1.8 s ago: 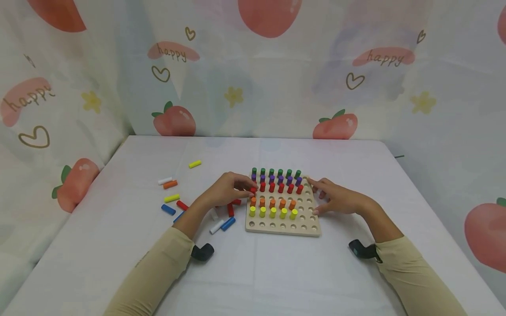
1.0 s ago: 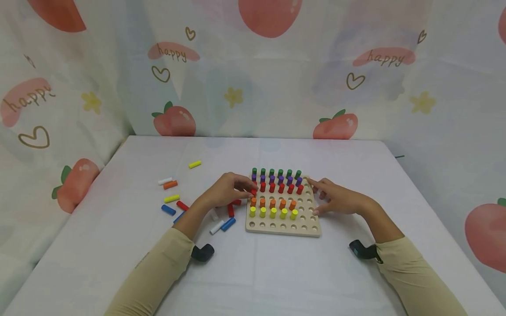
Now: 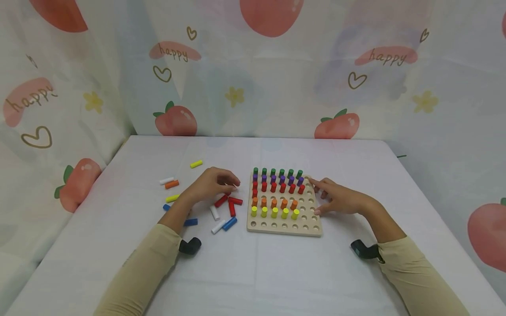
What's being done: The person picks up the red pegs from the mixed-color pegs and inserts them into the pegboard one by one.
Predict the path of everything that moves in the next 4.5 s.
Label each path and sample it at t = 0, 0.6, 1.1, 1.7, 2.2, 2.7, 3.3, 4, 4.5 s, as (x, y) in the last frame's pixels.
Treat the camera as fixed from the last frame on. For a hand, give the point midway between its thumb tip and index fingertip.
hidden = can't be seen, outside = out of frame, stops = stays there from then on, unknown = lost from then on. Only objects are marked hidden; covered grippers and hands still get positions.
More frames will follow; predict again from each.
red peg: (227, 192) (225, 193) (222, 192) (221, 192) (221, 189) (218, 186) (220, 186) (226, 179) (234, 179)
left hand: (247, 186) (237, 187) (228, 188) (228, 189) (227, 185) (229, 183) (232, 186) (239, 180) (246, 178)

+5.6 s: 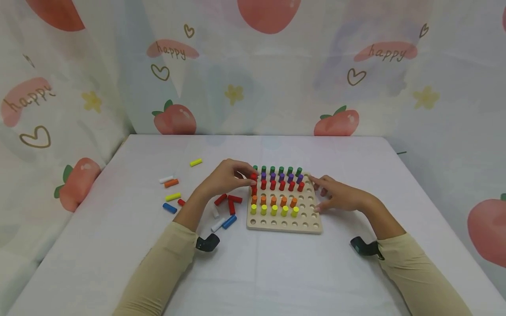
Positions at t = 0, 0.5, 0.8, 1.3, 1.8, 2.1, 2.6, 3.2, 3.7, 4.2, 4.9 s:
red peg: (254, 179) (260, 180) (263, 184) (266, 186) (266, 186) stops
left hand: (265, 178) (272, 181) (274, 183) (277, 185) (277, 186) stops

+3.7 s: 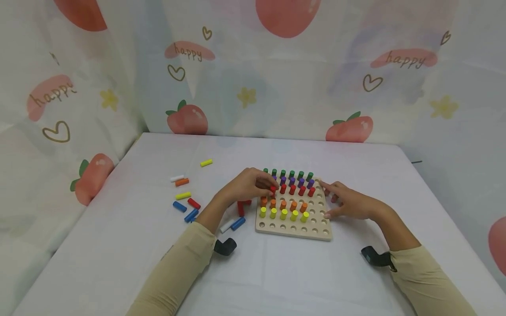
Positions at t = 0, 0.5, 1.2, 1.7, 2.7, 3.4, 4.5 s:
left hand: (284, 191) (284, 191) (285, 193) (285, 193) (285, 193) (282, 192) (259, 189)

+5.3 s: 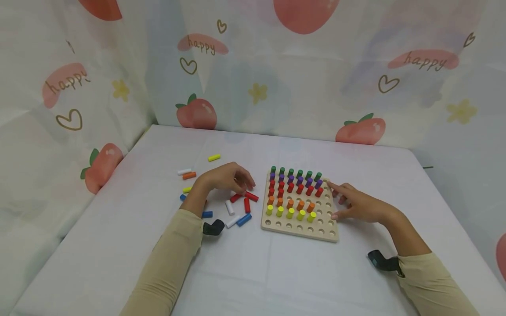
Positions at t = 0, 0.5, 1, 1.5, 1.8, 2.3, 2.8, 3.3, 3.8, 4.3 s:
red peg: (251, 197) (254, 192) (253, 191) (251, 186) (250, 184) (252, 184) (252, 182) (255, 178) stops
left hand: (260, 190) (260, 189) (259, 187) (259, 179) (261, 179) (262, 183) (263, 183) (266, 178) (268, 177) (269, 176)

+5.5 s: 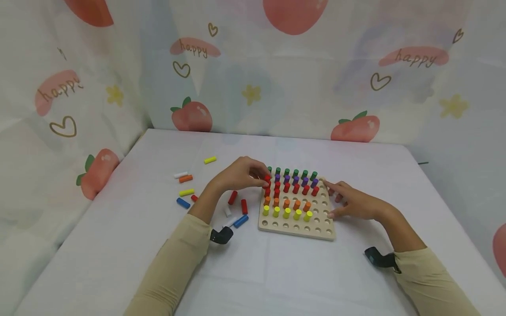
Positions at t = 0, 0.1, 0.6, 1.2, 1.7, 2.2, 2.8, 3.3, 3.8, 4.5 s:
red peg: (267, 180) (268, 180) (273, 180) (283, 185) (287, 188) (290, 188) (288, 190) stops
left hand: (278, 181) (279, 180) (284, 181) (294, 187) (299, 188) (301, 189) (299, 192) stops

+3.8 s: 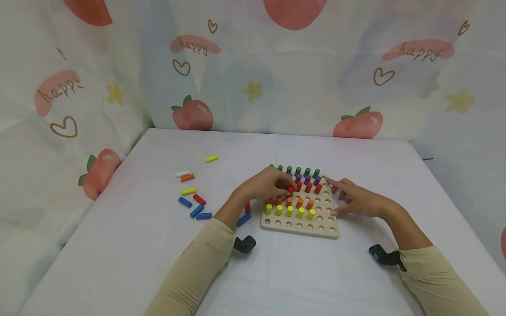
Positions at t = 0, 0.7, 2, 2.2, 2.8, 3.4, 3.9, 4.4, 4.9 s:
left hand: (301, 192) (301, 192) (300, 192) (299, 192) (299, 193) (295, 191) (286, 190) (276, 191) (261, 191)

